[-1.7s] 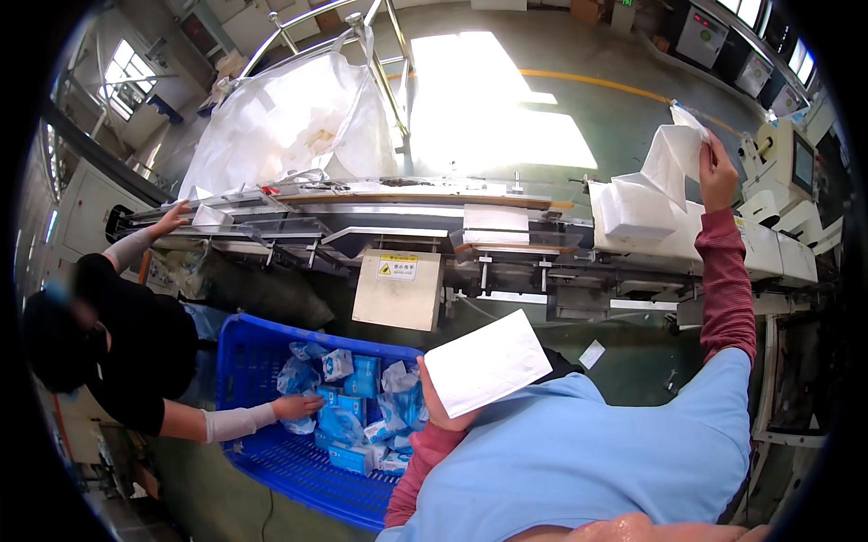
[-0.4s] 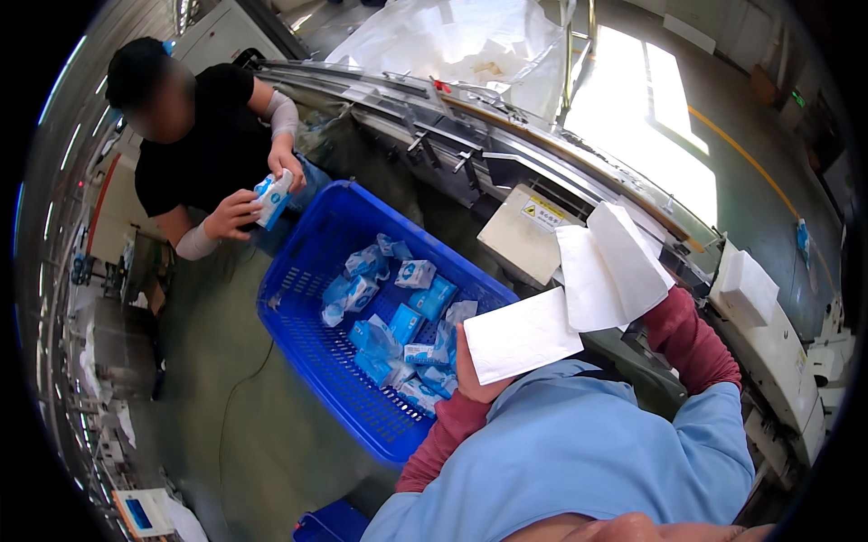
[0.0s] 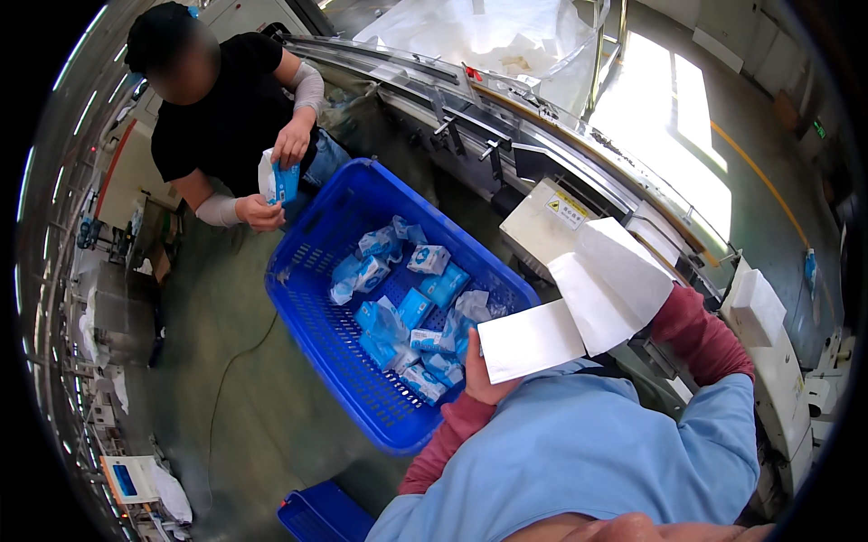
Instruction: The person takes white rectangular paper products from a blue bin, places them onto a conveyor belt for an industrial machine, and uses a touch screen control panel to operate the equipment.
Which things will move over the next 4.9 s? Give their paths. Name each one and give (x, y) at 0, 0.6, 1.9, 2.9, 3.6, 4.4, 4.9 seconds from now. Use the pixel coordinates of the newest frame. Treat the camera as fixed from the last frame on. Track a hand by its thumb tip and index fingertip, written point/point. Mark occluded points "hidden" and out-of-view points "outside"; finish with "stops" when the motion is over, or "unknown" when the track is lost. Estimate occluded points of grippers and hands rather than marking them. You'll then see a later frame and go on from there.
white tissue stack: (530, 340) hidden (513, 320) (492, 298) (497, 300) (493, 341) (503, 318)
loose white tissue sheets: (609, 282) (612, 300) (518, 307) hidden hidden hidden hidden
right hand: (616, 259)/(591, 246) (610, 281)/(597, 266) (533, 338)/(513, 330) (512, 346)/(513, 278) (531, 313)/(536, 251) (540, 316)/(509, 296) (548, 335)/(536, 253)

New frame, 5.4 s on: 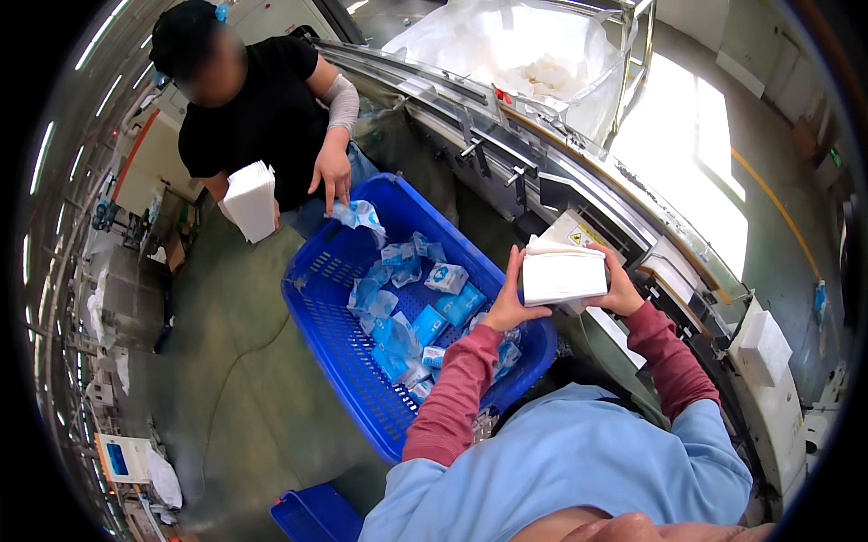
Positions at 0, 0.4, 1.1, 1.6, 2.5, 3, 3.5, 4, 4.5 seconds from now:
white tissue stack: (564, 274) (566, 276) (589, 248) (602, 180) hidden hidden hidden hidden hidden
blue and white tissue pack wrapper: (435, 356) (435, 356) (435, 356) (435, 356) (435, 356) (442, 339) (493, 296) (454, 378) (462, 377)
left hand: (548, 313)/(514, 244) (543, 310)/(512, 238) (566, 242)/(557, 221) (592, 152)/(582, 152) (449, 376)/(439, 379) (436, 350)/(432, 343) (309, 440)/(289, 410) (405, 417)/(366, 371) (436, 412)/(408, 351)
right hand: (584, 303)/(591, 245) (584, 303)/(589, 251) (615, 251)/(613, 229) (624, 191)/(618, 191) (687, 203)/(680, 204) (529, 342)/(520, 305) (529, 261)/(515, 273) (510, 309)/(505, 317) (513, 305)/(508, 315)

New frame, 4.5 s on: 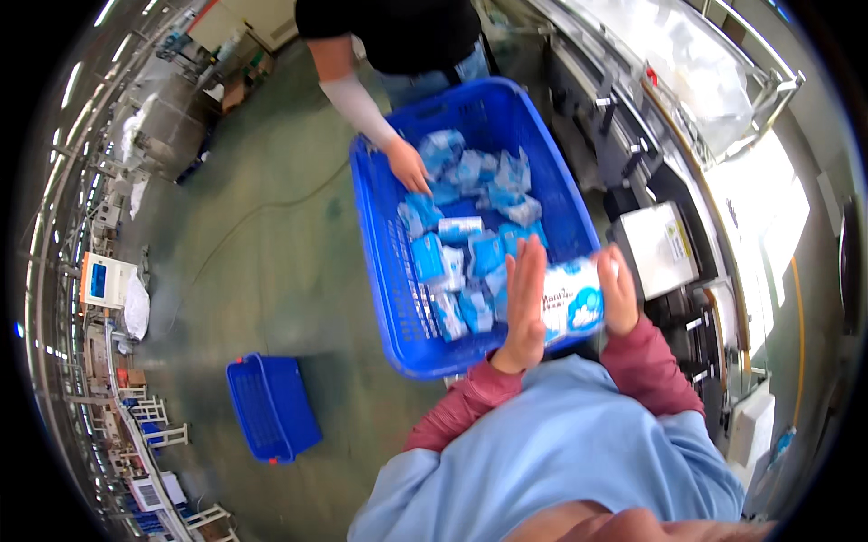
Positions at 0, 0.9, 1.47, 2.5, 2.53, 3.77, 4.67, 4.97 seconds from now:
blue and white tissue pack wrapper: (570, 298) (604, 269) (570, 306) (547, 311) (552, 304) (473, 302) stops
white tissue stack: hidden hidden (591, 344) (579, 274) (578, 273) (599, 318) (640, 344) (637, 349)
left hand: (521, 325)/(512, 248) (567, 296)/(577, 275) (530, 284)/(537, 281) (574, 354)/(551, 288) (585, 363)/(554, 290) (529, 277)/(565, 282) (621, 329)/(630, 321) (619, 336)/(628, 327)
right hand: (618, 255)/(605, 263) (621, 293)/(639, 277) (609, 274)/(598, 286) (590, 290)/(579, 270) (588, 290)/(577, 269) (635, 295)/(614, 269) (745, 434)/(762, 427) (740, 436)/(755, 429)

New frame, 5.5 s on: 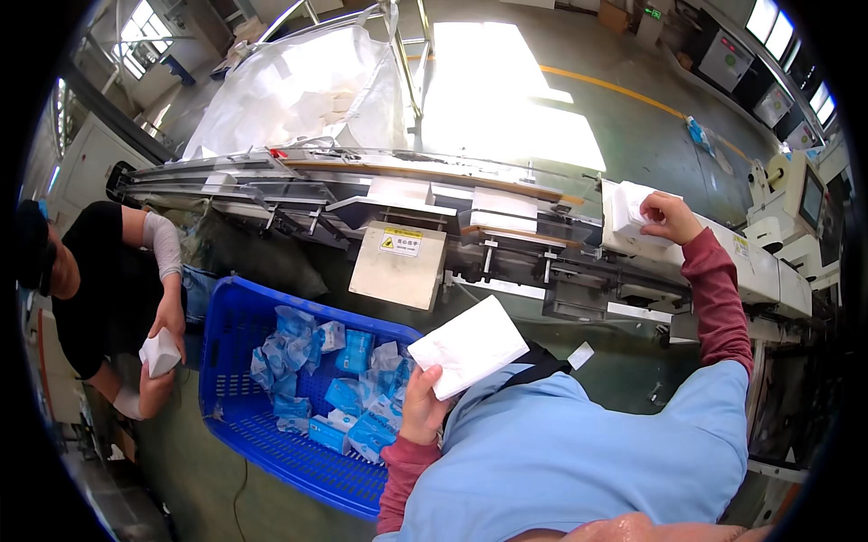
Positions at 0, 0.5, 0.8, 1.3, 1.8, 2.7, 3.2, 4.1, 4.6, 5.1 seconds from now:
white tissue stack: (468, 347) (471, 347) (472, 345) (466, 345) (448, 349) (416, 363) (412, 353) (414, 353) (397, 340) (400, 329)
loose white tissue sheets: (635, 207) (635, 202) (657, 188) (693, 120) (545, 233) (412, 330) hidden hidden hidden hidden
left hand: (438, 367)/(445, 342) (440, 367)/(448, 342) (441, 366)/(449, 340) (436, 365)/(445, 339) (420, 371)/(425, 347) (408, 377)/(394, 362) (404, 373)/(390, 361) (406, 376)/(393, 361) (377, 396)/(375, 362) (412, 379)/(377, 346)
right hand: (647, 230)/(648, 213) (653, 217)/(648, 196) (678, 186)/(675, 167) (724, 139)/(722, 125) (564, 210)/(536, 200) (438, 334)/(408, 339) (433, 359)/(396, 360) (446, 391)/(393, 372) (430, 359)/(392, 315) (430, 307)/(405, 293)

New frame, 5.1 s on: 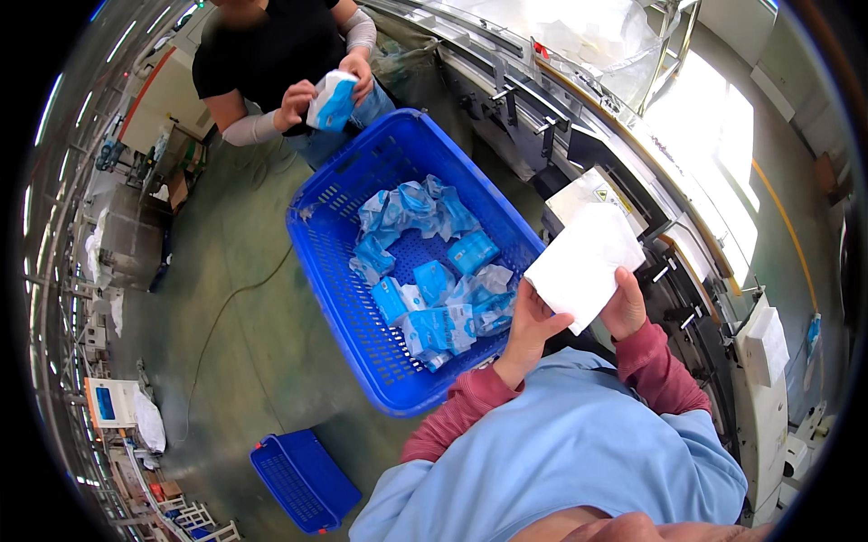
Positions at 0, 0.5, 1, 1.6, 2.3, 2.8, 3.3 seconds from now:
white tissue stack: (583, 267) (595, 226) (609, 180) (561, 96) hidden hidden hidden
blue and white tissue pack: (435, 359) (435, 359) (435, 359) (435, 359) (435, 359) (433, 352) (403, 314)
left hand: (569, 314)/(547, 264) (559, 248)/(569, 188) (569, 169)/(570, 146) (445, 223)/(448, 219) (388, 290)/(389, 285) (456, 356)/(434, 358) (422, 335)/(401, 324)
right hand: (623, 270)/(600, 242) (611, 264)/(626, 214) (637, 194)/(633, 164) (575, 104)/(570, 110) (619, 112)/(613, 111) (615, 215)/(605, 208) (478, 308)/(474, 301)

